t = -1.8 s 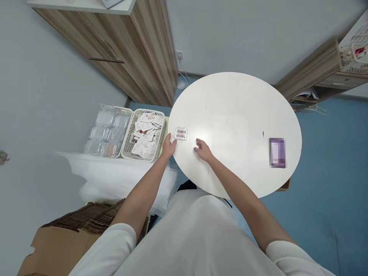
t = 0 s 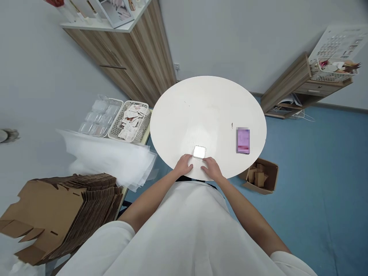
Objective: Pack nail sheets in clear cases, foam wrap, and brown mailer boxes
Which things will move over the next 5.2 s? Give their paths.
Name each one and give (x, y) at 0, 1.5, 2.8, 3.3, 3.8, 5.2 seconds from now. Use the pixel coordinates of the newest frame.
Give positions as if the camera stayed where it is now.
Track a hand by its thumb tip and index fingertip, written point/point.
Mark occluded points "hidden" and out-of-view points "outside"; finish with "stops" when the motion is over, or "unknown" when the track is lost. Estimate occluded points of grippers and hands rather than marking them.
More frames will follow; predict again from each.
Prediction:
left hand: (191, 165)/(193, 156) (185, 149)/(190, 147) (191, 161)/(192, 159) (188, 148)/(188, 149) (188, 151)/(190, 143) (183, 147)/(179, 148)
right hand: (203, 167)/(202, 160) (208, 155)/(208, 155) (196, 162)/(197, 160) (204, 152)/(203, 151) (204, 154)/(207, 148) (209, 152)/(210, 151)

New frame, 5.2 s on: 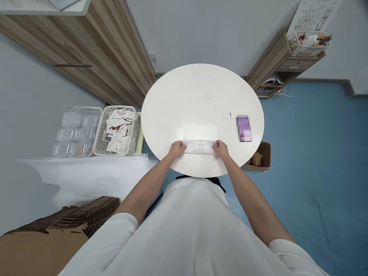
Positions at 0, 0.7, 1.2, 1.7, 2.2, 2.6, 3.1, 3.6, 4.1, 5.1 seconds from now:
white foam wrap sheet: (200, 143) (200, 142) (200, 142) (196, 140) (196, 140) (193, 142) (194, 143) (199, 142) (199, 141) (202, 151)
left hand: (186, 147)/(182, 149) (199, 161)/(203, 150) (200, 163)/(206, 150) (197, 161)/(203, 148) (194, 160)/(197, 150) (189, 152)/(178, 147) (190, 150)/(185, 149) (200, 154)/(201, 153) (198, 155)/(200, 149) (196, 152)/(195, 150)
right hand: (214, 147)/(213, 145) (211, 153)/(218, 146) (212, 146)/(216, 145) (203, 146)/(201, 144) (202, 152)/(202, 142) (201, 152)/(200, 142) (200, 153)/(200, 144) (203, 151)/(199, 150) (204, 150)/(203, 141) (204, 152)/(205, 153)

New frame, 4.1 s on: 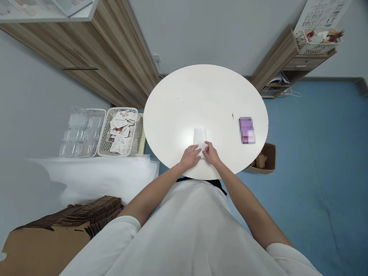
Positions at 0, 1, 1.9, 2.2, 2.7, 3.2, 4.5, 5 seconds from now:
white foam wrap sheet: (200, 143) (203, 152) (203, 151) (202, 150) (171, 140) (153, 128) stops
left hand: (199, 157)/(201, 151) (197, 154)/(196, 152) (195, 154)/(190, 153) (196, 156)/(194, 150) (167, 147)/(166, 141) (152, 141)/(149, 131) (169, 168)/(167, 164) (124, 215)/(120, 207)
right hand: (205, 152)/(204, 143) (205, 154)/(206, 155) (209, 161)/(208, 151) (207, 159)/(206, 149) (175, 148)/(177, 140) (155, 135)/(158, 127) (173, 159)/(173, 156) (141, 185)/(141, 181)

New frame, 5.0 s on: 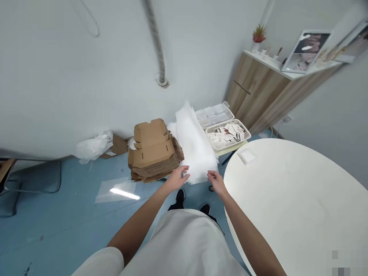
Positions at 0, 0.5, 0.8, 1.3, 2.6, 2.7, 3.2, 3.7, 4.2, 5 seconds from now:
brown cardboard mailer box: (152, 143) (154, 145) (155, 145) (152, 145) (150, 143) (150, 144) (153, 145) (216, 166) (280, 224) (274, 220)
left hand: (190, 175)/(190, 168) (143, 160)/(142, 153) (142, 159)/(142, 153) (153, 166)/(151, 155) (142, 163)/(147, 165) (144, 165)/(149, 167) (143, 161)/(145, 153) (188, 176)/(180, 158) (239, 206)/(243, 200) (250, 195)/(252, 188)
right hand: (209, 175)/(207, 172) (171, 150)/(172, 142) (175, 149)/(176, 144) (170, 143)/(171, 143) (163, 148)/(172, 140) (165, 147)/(171, 141) (177, 147)/(179, 144) (254, 185)/(252, 177) outside/(317, 273) (285, 270)/(286, 267)

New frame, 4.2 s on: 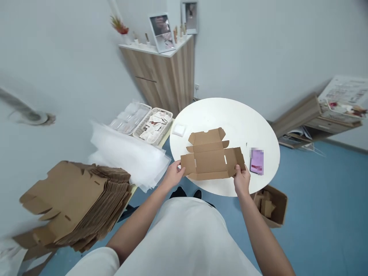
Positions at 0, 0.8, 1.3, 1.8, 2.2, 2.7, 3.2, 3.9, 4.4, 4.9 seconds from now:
left hand: (184, 168)/(186, 162) (194, 154)/(194, 149) (198, 169)/(203, 166) (200, 162)/(207, 152) (202, 165)/(211, 150) (202, 169)/(210, 153) (192, 166)/(188, 154) (196, 166)/(195, 159) (193, 162)/(193, 162) (192, 163)/(191, 162)
right hand: (238, 165)/(235, 162) (232, 175)/(234, 173) (232, 153)/(236, 152) (231, 151)/(229, 153) (230, 155)/(229, 157) (215, 174)/(221, 156) (213, 177)/(218, 158) (206, 178)/(212, 160) (204, 180)/(212, 159) (203, 180)/(212, 158)

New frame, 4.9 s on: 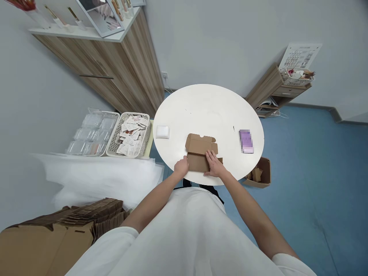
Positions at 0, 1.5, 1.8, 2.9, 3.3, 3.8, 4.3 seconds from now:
white foam wrap sheet: (163, 132) (163, 132) (163, 132) (163, 132) (163, 132) (163, 132) (169, 144)
brown cardboard mailer box: (201, 154) (204, 155) (206, 154) (211, 146) stops
left hand: (187, 163)/(186, 161) (201, 176)/(197, 154) (200, 175)/(193, 155) (204, 164)/(194, 154) (168, 146)/(163, 142) (158, 134)/(158, 129) (164, 147)/(163, 141)
right hand: (204, 176)/(206, 152) (216, 164)/(217, 162) (218, 164)/(218, 161) (224, 158)/(227, 151) (189, 150)/(188, 146) (167, 135)/(171, 130) (174, 146)/(175, 144)

